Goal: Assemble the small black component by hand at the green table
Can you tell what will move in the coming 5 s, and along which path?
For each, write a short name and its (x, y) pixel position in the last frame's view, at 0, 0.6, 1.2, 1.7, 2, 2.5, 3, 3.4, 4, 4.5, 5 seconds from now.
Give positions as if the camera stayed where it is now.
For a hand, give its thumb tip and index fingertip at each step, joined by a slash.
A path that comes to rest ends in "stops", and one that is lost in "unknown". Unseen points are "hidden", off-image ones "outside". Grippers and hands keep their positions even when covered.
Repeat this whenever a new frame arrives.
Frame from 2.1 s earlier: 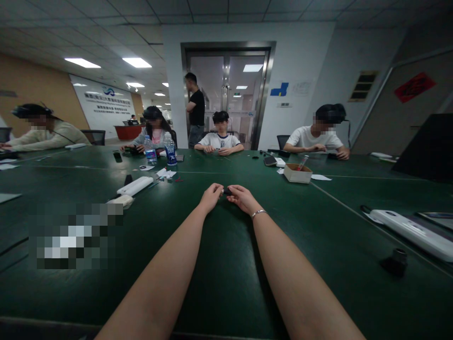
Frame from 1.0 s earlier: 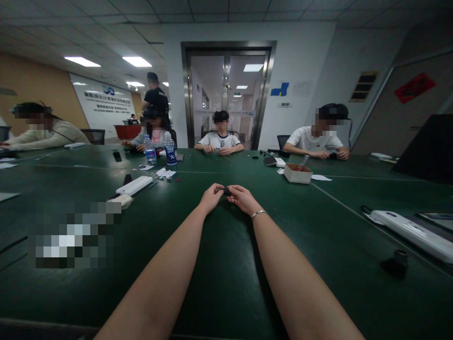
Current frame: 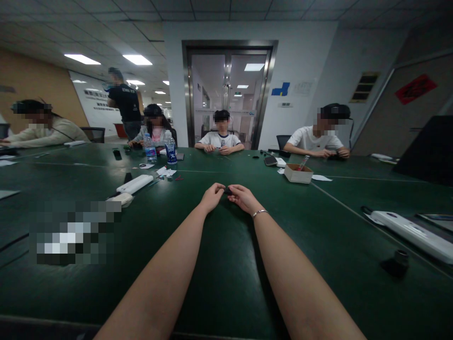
left hand: (222, 190)/(225, 188) (224, 194)/(224, 189) (225, 189)/(224, 192) (227, 189)/(225, 192) (226, 191)/(225, 189) (223, 186)/(222, 195) (223, 185)/(222, 198) (224, 185)/(223, 199) (224, 186)/(224, 188) (227, 189)/(224, 194) (226, 188)/(224, 188)

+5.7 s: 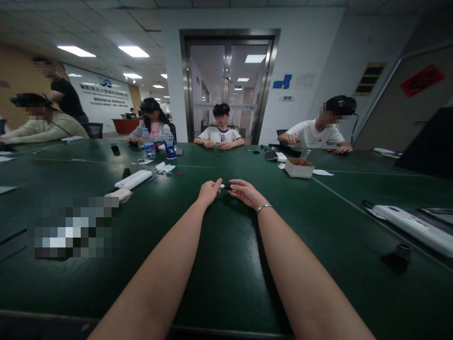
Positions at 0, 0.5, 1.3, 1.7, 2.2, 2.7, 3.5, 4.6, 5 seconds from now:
left hand: (222, 179)/(219, 193) (224, 182)/(222, 188) (223, 184)/(224, 184) stops

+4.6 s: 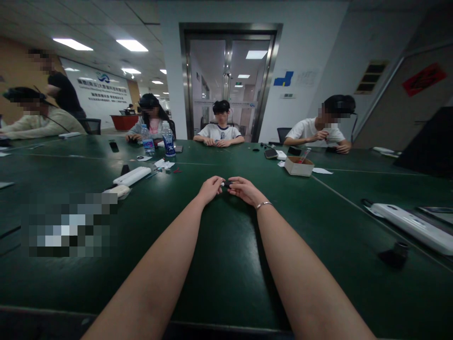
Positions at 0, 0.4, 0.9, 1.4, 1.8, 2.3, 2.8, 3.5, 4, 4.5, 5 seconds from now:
left hand: (222, 181)/(225, 182) (224, 182)/(226, 182) (222, 177)/(222, 182) (226, 179)/(223, 183) (224, 178)/(221, 192) (224, 181)/(225, 179) (223, 179)/(222, 183) (224, 180)/(223, 184) (221, 177)/(222, 190) stops

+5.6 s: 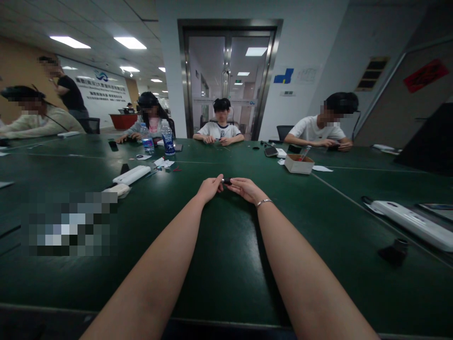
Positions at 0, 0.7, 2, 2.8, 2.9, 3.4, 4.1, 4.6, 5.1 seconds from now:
left hand: (223, 175)/(222, 190) (223, 175)/(221, 192) (221, 179)/(222, 177) (221, 179)/(224, 179) stops

